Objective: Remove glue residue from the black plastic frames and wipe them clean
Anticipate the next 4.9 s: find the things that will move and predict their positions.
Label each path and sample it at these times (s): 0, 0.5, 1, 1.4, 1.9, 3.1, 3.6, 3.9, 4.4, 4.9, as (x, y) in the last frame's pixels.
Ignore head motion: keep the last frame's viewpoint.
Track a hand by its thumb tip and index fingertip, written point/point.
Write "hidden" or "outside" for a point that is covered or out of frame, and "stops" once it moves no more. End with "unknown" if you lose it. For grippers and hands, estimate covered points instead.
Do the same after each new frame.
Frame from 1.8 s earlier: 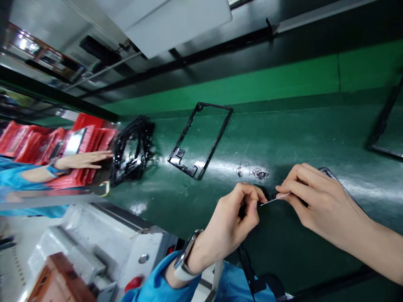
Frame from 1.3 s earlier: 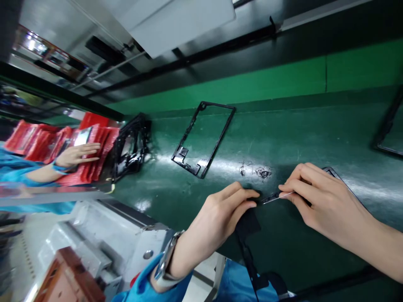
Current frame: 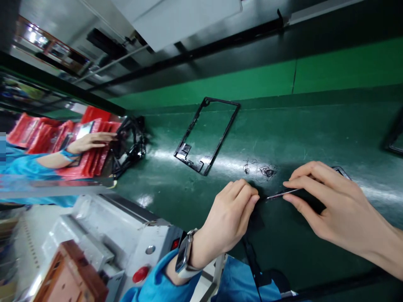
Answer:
pink metal tweezers: (286, 193) (327, 178) (287, 192) (286, 193) (286, 192) (283, 195) (284, 195) (283, 193) stops
left hand: (254, 194)/(257, 202) (271, 200)/(272, 199) (265, 197)/(266, 201) (266, 196)/(270, 200) (264, 195)/(269, 199) (263, 203)/(271, 202) (267, 201)/(273, 196) (266, 198)/(269, 205) (266, 199)/(270, 200) (257, 196)/(262, 202)
right hand: (292, 191)/(290, 191) (310, 183)/(302, 195) (305, 180)/(284, 181) (297, 181)/(281, 181) (291, 181)/(283, 183) (293, 182)/(280, 181) (293, 183)/(279, 182) (291, 180)/(280, 183) (290, 181)/(280, 183) (288, 181)/(280, 183)

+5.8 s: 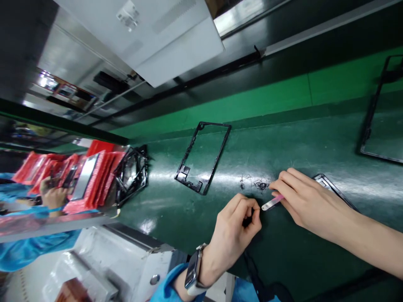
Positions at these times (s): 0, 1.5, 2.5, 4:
black plastic frame: (307, 247) (309, 246) (307, 246) (318, 259)
pink metal tweezers: (275, 201) (278, 199) (280, 198) (266, 241)
left hand: (253, 208)/(257, 214) (242, 238)/(248, 242) (224, 245)/(228, 249) (241, 219)/(243, 225)
right hand: (281, 192)/(277, 196) (281, 190)/(274, 191) (280, 192)/(275, 192) (263, 223)/(258, 225)

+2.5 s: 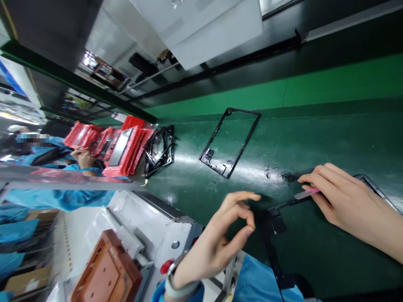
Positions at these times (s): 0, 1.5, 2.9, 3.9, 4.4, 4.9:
black plastic frame: (337, 243) (347, 258) (349, 256) (354, 248) (347, 247) (343, 245)
pink metal tweezers: (309, 193) (288, 231) (292, 226) (298, 200) (305, 209) (308, 215)
left hand: (250, 226)/(254, 230) (270, 204)/(269, 211) (256, 219)/(258, 223) (270, 204)/(272, 208) (260, 193)/(261, 198) (261, 192)/(260, 195)
right hand: (310, 186)/(303, 186) (287, 214)/(280, 215) (297, 207)/(285, 209) (299, 188)/(296, 195) (299, 193)/(300, 198) (300, 195)/(300, 196)

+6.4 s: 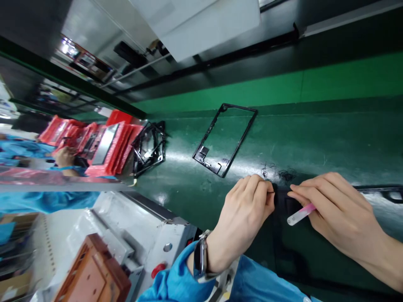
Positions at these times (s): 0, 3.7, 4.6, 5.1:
black plastic frame: (344, 247) (305, 243) (334, 238) (398, 272)
pink metal tweezers: (303, 213) hidden (381, 176) (384, 194)
left hand: (267, 194)/(270, 198) (246, 216)/(243, 226) (272, 220)/(261, 237) (310, 243)/(314, 212)

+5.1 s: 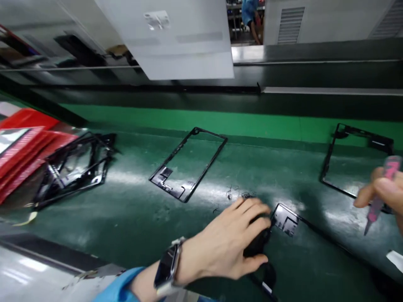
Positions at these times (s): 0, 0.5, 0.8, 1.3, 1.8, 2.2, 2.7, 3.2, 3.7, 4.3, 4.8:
black plastic frame: (318, 268) (322, 257) (313, 250) (313, 250) (313, 250) (313, 250) (313, 250) (301, 273) (308, 292) (304, 289) (305, 290)
pink metal tweezers: (305, 208) (309, 221) (293, 209) (286, 205) (284, 205) (285, 207) (304, 194) (304, 202) (320, 233) (318, 243) (320, 242)
left hand: (265, 261)/(268, 230) (269, 257)/(281, 194) (266, 253)/(277, 191) (265, 253)/(276, 194) (265, 254)/(276, 192) (265, 254)/(274, 193) (266, 249)/(277, 196) (271, 215)/(280, 201) (288, 225)/(283, 241) (288, 222)/(277, 237) (287, 227)/(281, 240)

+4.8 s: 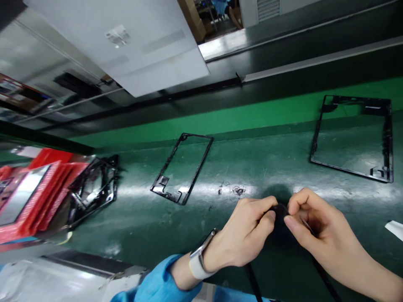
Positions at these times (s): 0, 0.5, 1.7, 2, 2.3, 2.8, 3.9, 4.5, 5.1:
black plastic frame: (291, 270) (294, 268) (296, 273) (297, 277) (299, 277) (301, 277) (301, 277) (302, 277) (304, 279)
pink metal tweezers: (307, 223) (311, 211) (313, 205) (311, 206) (316, 202) (313, 202) (314, 201) (314, 199) (321, 199)
left hand: (273, 212)/(267, 226) (275, 203)/(278, 206) (267, 199)/(269, 202) (275, 202)/(279, 202) (267, 212)/(274, 219) (258, 219)/(265, 207) (259, 210)/(266, 202) (265, 210)/(270, 213) (264, 225)/(267, 230)
right hand: (284, 214)/(293, 220) (285, 208)/(279, 202) (288, 203)/(286, 202) (288, 205)/(286, 204) (293, 200)/(293, 202) (293, 200)/(292, 202) (291, 200)/(291, 200) (292, 200)/(294, 203) (294, 198)/(298, 205)

